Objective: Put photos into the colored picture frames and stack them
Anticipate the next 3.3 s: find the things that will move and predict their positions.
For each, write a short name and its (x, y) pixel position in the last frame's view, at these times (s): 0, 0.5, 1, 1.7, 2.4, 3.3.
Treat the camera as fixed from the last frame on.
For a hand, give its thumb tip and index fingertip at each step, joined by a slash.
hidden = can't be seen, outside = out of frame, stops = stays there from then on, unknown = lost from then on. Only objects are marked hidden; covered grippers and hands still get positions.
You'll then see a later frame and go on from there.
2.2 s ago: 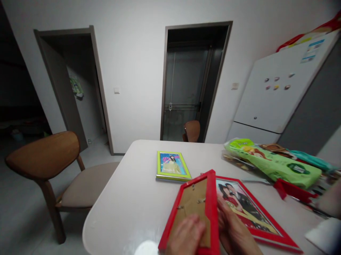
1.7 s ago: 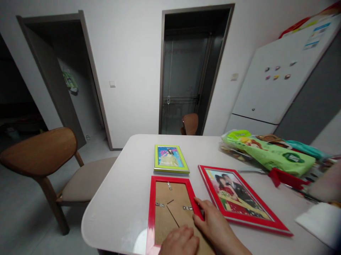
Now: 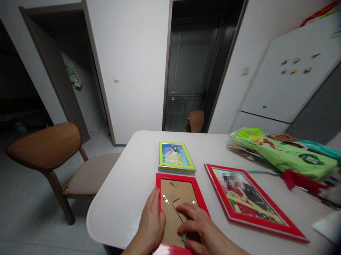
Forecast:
red picture frame: (180, 212) (180, 212) (188, 191) (188, 212) (189, 207) (187, 203)
brown backing board with stand: (179, 211) (179, 211) (164, 204) (139, 206) (120, 209) (120, 209)
purple family photo: hidden hidden hidden (186, 212) (165, 198) (152, 205)
left hand: (159, 211)/(158, 189) (162, 208)/(158, 189) (150, 188)/(152, 194) (131, 197)/(128, 182) (164, 220)/(165, 192) (159, 229)/(165, 207)
right hand: (188, 241)/(178, 233) (186, 219)/(179, 203) (185, 207)/(182, 192) (210, 202)/(208, 185) (202, 196)/(206, 181) (164, 195)/(160, 186)

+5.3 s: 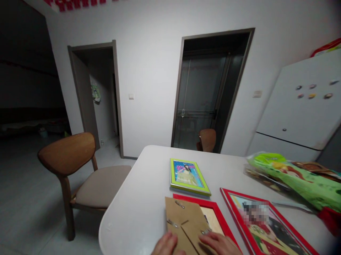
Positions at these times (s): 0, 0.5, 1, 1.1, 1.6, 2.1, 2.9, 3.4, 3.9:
red picture frame: (205, 223) (205, 223) (205, 224) (204, 227) (206, 232) (206, 231) (201, 225) (221, 230) (251, 236)
brown backing board with stand: hidden (201, 228) (203, 229) (201, 230) (202, 236) (203, 234) (196, 232) hidden hidden
purple family photo: (212, 220) hidden hidden hidden hidden hidden hidden hidden (237, 232)

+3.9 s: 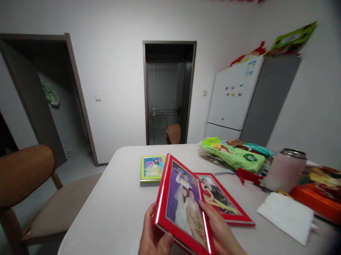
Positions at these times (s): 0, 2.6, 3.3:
red picture frame: (184, 205) (197, 196) (197, 196)
purple family photo: (185, 205) (200, 195) (200, 195)
lime green picture frame: (153, 169) (164, 219) (164, 218)
left hand: (169, 235)/(165, 210) (159, 253)/(160, 237) (153, 253)/outside
right hand: (196, 199)/(186, 198) (183, 229)/(180, 225) (149, 218)/(148, 225)

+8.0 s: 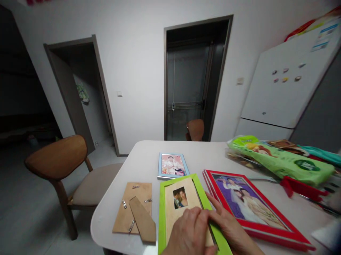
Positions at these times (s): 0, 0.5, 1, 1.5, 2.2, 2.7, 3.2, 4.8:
lime green picture frame: (188, 212) (170, 204) (170, 204) (170, 204) (170, 204) (170, 204) (170, 204) (175, 209)
tan backing board with darker stand: (135, 208) (135, 208) (135, 208) (135, 208) (135, 208) (135, 208) (135, 208) (178, 213)
blue photo of girl in yellow dress: (185, 209) (151, 202) (154, 211) (163, 203) (183, 212) (177, 202) (174, 209) hidden
left hand: (213, 251)/(209, 213) (136, 228)/(137, 204) (153, 237)/(156, 218) (154, 205)/(157, 197) outside/(177, 224) (179, 229)/(181, 224) (161, 246)/(161, 219) (171, 239)/(173, 242)

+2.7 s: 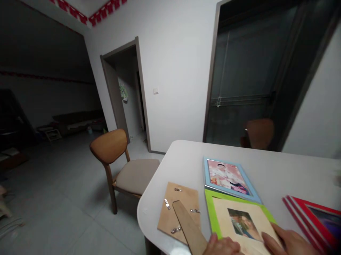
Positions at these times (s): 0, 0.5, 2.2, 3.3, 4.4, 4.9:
lime green picture frame: (240, 223) (240, 223) (251, 242) (258, 247) (249, 243) (298, 253)
tan backing board with darker stand: (180, 212) (180, 212) (246, 244) (252, 246) (244, 243) (252, 233)
blue photo of girl in yellow dress: (245, 228) (246, 239) hidden hidden hidden hidden
left hand: outside outside/(222, 242) outside outside outside unknown

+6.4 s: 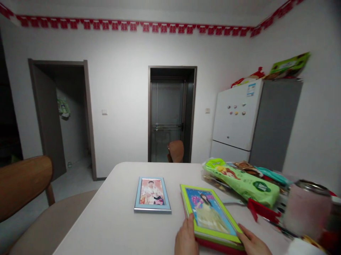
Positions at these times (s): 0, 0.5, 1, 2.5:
lime green picture frame: (209, 212) (200, 205) stops
blue photo of girl in yellow dress: (209, 211) (200, 203) stops
light blue picture frame: (152, 194) (150, 214) (144, 252) outside
left hand: (195, 250)/(193, 216) outside/(148, 237) outside outside

